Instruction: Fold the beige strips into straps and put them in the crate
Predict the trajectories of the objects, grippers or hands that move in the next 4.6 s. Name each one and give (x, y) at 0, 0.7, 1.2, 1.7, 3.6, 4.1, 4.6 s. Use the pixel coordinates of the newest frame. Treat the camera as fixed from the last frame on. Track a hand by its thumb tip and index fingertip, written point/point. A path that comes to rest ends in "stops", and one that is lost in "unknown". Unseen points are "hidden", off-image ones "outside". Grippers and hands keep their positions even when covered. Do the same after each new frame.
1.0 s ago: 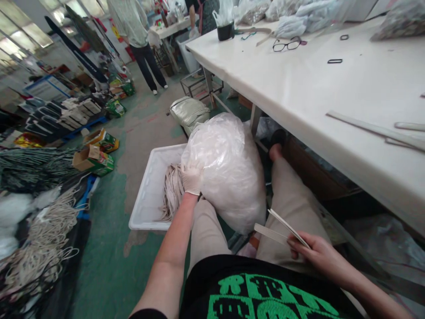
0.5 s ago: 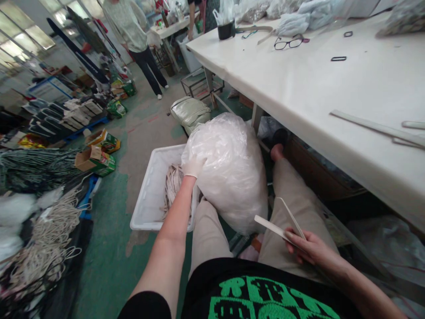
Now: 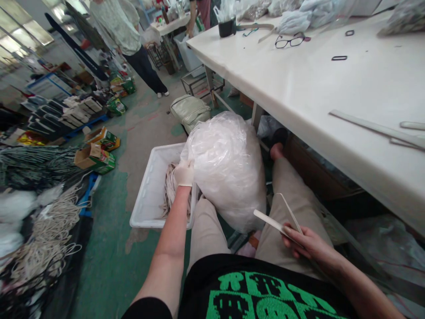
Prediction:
bunch of beige strips: (292, 216) (221, 199) (224, 195) (231, 188) (227, 229) (216, 229) (231, 226)
beige strip: (272, 222) (204, 204) (208, 204) (216, 193) (195, 237) (193, 228) (220, 232)
clear plastic sleeve: (188, 158) (204, 184) hidden hidden (167, 229) (184, 228) (198, 226)
left hand: (192, 162)/(193, 163) (216, 225)/(217, 217) unknown
right hand: (281, 226)/(283, 237) (210, 206)/(212, 207) (216, 205)/(216, 208) (224, 196)/(223, 198) (219, 241)/(208, 222) (219, 239)/(210, 222) (226, 238)/(218, 224)

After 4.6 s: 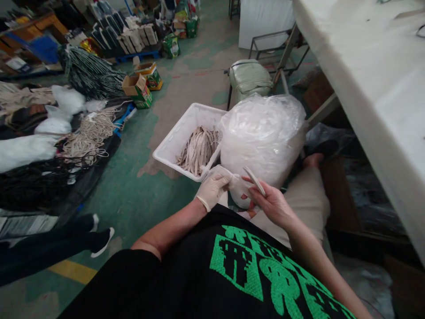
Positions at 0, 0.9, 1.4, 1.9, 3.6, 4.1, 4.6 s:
bunch of beige strips: (256, 183) (343, 252) (298, 239) outside (328, 175) (328, 170) (367, 183)
beige strip: (242, 183) (266, 201) (254, 201) (298, 235) (254, 227) (260, 227) (288, 194)
clear plastic sleeve: (224, 172) (219, 164) (225, 175) (230, 185) (272, 180) (271, 192) (276, 198)
left hand: (232, 177)/(232, 175) (223, 172)/(228, 171) (229, 178)/(233, 179) (252, 197)/(258, 196) (258, 201)/(260, 202) (264, 200)/(264, 192) (268, 211)/(262, 210)
right hand: (249, 187)/(242, 178) (287, 230)/(283, 223) (290, 230)/(277, 223) (394, 300)/(357, 276) (315, 171)/(295, 175) (308, 170)/(291, 172) (328, 178)/(319, 187)

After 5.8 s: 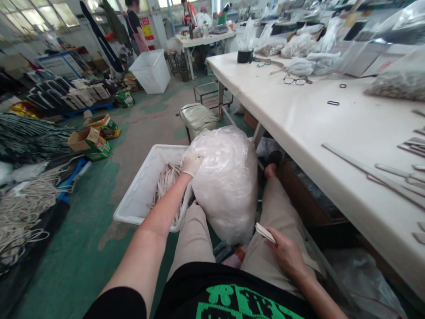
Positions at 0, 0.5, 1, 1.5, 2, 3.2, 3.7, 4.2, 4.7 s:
bunch of beige strips: (267, 235) (277, 230) (278, 228) (236, 216) (233, 215) (255, 244) (253, 236) (248, 228) (226, 231)
beige strip: hidden hidden hidden hidden hidden (236, 245) (237, 236) (229, 225) (198, 226)
clear plastic sleeve: hidden hidden (207, 178) (217, 219) (227, 223) (220, 203) (222, 205) (207, 203) hidden
left hand: (202, 158)/(202, 158) (218, 156)/(214, 160) (209, 186)/(210, 188) (221, 238)/(228, 241) (239, 251)/(239, 249) (219, 218)/(226, 218) (224, 220)/(229, 221) (228, 220)/(226, 216) unknown
right hand: (268, 237)/(262, 231) (272, 229)/(266, 225) (272, 226)/(266, 225) (231, 221)/(225, 230) (223, 228)/(227, 229) (245, 250)/(247, 254) (248, 241)/(254, 250) (247, 234)/(248, 245) (224, 237)/(227, 249)

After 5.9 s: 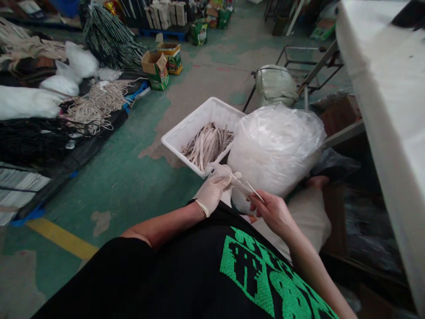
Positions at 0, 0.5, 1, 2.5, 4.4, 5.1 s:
bunch of beige strips: (256, 192) (251, 190) (258, 198) (358, 232) (356, 195) (352, 207)
beige strip: (242, 186) (245, 193) (248, 188) (267, 227) (318, 194) (242, 183)
clear plastic sleeve: hidden (228, 175) (229, 171) (227, 189) (303, 200) (216, 158)
right hand: (246, 192)/(249, 205) (248, 194)/(252, 207) (252, 198)/(253, 211) (321, 230)/(307, 232) (321, 191)/(314, 189) (316, 197)/(310, 204)

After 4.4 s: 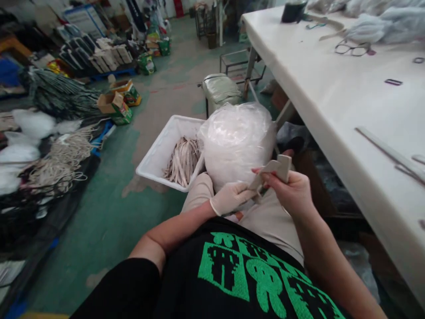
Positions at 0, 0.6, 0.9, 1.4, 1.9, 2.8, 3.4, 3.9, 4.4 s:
bunch of beige strips: (283, 168) (291, 177) (223, 183) (280, 208) (287, 206) (238, 166) (241, 159) (266, 149) (258, 149)
beige strip: (262, 176) (211, 188) (179, 161) hidden hidden hidden hidden hidden hidden
clear plastic sleeve: (254, 186) (187, 172) (179, 161) hidden hidden hidden hidden hidden hidden
clear plastic sleeve: hidden hidden hidden hidden hidden (229, 166) (226, 161) (233, 183) (239, 168)
left hand: (257, 189)/(259, 195) (181, 156)/(184, 161) (167, 115)/(153, 114) (231, 131)/(230, 118) (241, 121)/(241, 122) (227, 185)/(233, 185) (224, 174)/(226, 167) (227, 197)/(227, 199) (243, 180)/(243, 170)
right hand: (259, 174)/(257, 174) (266, 179)/(266, 185) (218, 185)/(210, 180) (276, 205)/(270, 202) (281, 201)/(275, 199) (227, 163)/(229, 173) (230, 161)/(227, 164) (255, 148)/(251, 151) (245, 149)/(240, 155)

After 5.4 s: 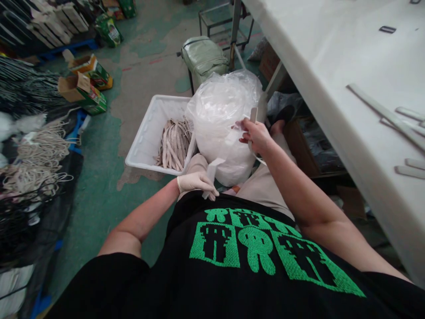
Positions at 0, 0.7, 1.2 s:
bunch of beige strips: (253, 120) (221, 174) (223, 169)
clear plastic sleeve: (216, 165) (157, 171) (197, 166)
left hand: (210, 183)/(211, 186) (191, 158)/(193, 159) (211, 163)/(212, 163)
right hand: (240, 119)/(235, 125) (209, 178)/(211, 187) (212, 171)/(215, 176)

